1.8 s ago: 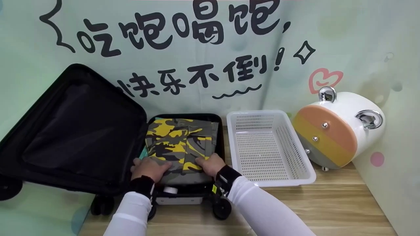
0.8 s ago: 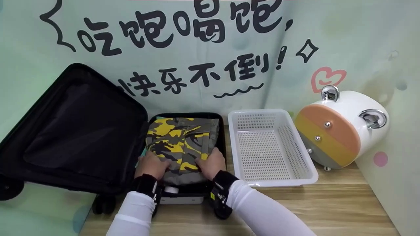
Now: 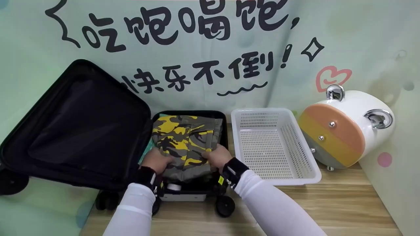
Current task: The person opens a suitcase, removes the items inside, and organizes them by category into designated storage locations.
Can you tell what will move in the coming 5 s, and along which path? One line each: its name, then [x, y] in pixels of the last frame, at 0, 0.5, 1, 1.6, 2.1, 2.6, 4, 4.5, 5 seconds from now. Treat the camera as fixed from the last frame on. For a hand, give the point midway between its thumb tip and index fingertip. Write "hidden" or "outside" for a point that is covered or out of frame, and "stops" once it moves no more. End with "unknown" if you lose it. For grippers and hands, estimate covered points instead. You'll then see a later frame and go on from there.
yellow and grey camouflage shorts: [186, 147] [187, 146] [188, 145] [190, 134] [217, 118] [265, 122] [269, 147] stops
green tie-dye garment: [148, 148] [148, 148] [148, 148] [148, 148] [148, 148] [148, 148] [148, 148] [148, 148] [183, 148]
left hand: [168, 152] [165, 139] [175, 148] [175, 133] [202, 119] [246, 124] [226, 131] [196, 127] [165, 132]
right hand: [203, 147] [204, 146] [208, 143] [210, 134] [240, 121] [285, 123] [288, 139] [267, 131] [223, 135]

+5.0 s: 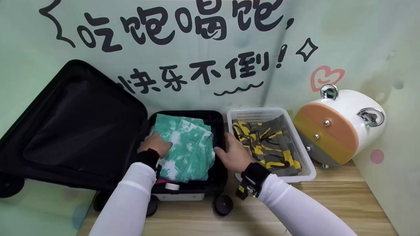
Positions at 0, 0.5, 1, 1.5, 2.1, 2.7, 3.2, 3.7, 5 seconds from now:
green tie-dye garment: [182, 147] [178, 148] [177, 146] [178, 145] [179, 146] [180, 146] [181, 144] [193, 124] [264, 143]
left hand: [162, 132] [156, 147] [155, 151] [149, 149] [149, 150] [158, 151] [155, 147] [169, 129] [247, 146]
right hand: [220, 134] [204, 144] [198, 153] [199, 155] [198, 156] [198, 153] [198, 147] [214, 128] [292, 138]

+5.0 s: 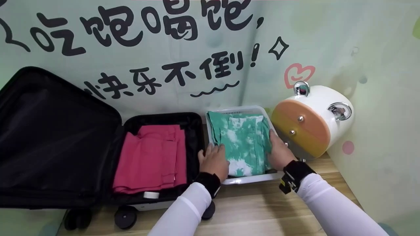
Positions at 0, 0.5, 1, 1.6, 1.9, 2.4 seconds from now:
pink folded garment: [152, 159] [152, 159] [152, 159] [152, 159] [152, 159] [134, 163]
left hand: [226, 147] [224, 156] [224, 156] [193, 138] [155, 139] [136, 157]
right hand: [269, 135] [266, 142] [266, 145] [233, 139] [202, 141] [179, 148]

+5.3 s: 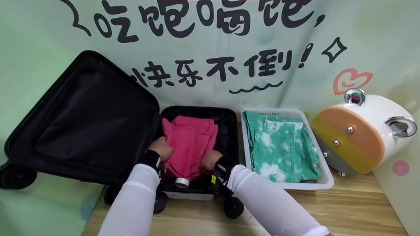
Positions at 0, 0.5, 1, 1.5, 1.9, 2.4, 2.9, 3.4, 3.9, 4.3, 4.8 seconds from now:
pink folded garment: [189, 146] [191, 144] [198, 135] [226, 122] [269, 123] [283, 144] [283, 144] [280, 145] [279, 145] [277, 145] [281, 146]
left hand: [167, 138] [176, 135] [181, 127] [208, 116] [248, 119] [259, 135] [262, 140] [258, 143] [259, 145] [256, 145] [254, 142]
right hand: [203, 164] [194, 159] [208, 149] [244, 134] [290, 134] [310, 149] [310, 151] [307, 157] [306, 157] stops

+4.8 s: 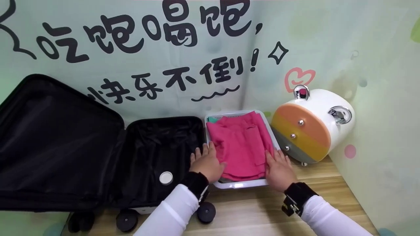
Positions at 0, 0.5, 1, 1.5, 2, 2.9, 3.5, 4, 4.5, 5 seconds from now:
left hand: [217, 146] [180, 148] [162, 156] [158, 160] [157, 162] stops
right hand: [265, 153] [285, 140] [307, 122] [304, 114] [300, 105] [304, 112] [307, 116] [313, 121] stops

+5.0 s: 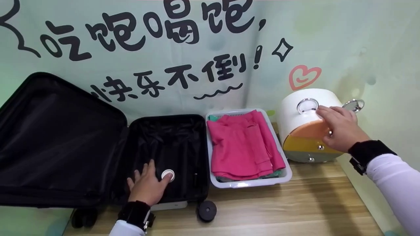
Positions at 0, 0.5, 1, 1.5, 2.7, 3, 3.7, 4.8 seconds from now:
orange drawer with chrome knob: [315, 130] [323, 129] [327, 130] [330, 136] [332, 140] stops
right hand: [319, 118] [332, 122] [330, 128] [336, 138] [281, 145] [229, 150] [188, 174] [197, 180]

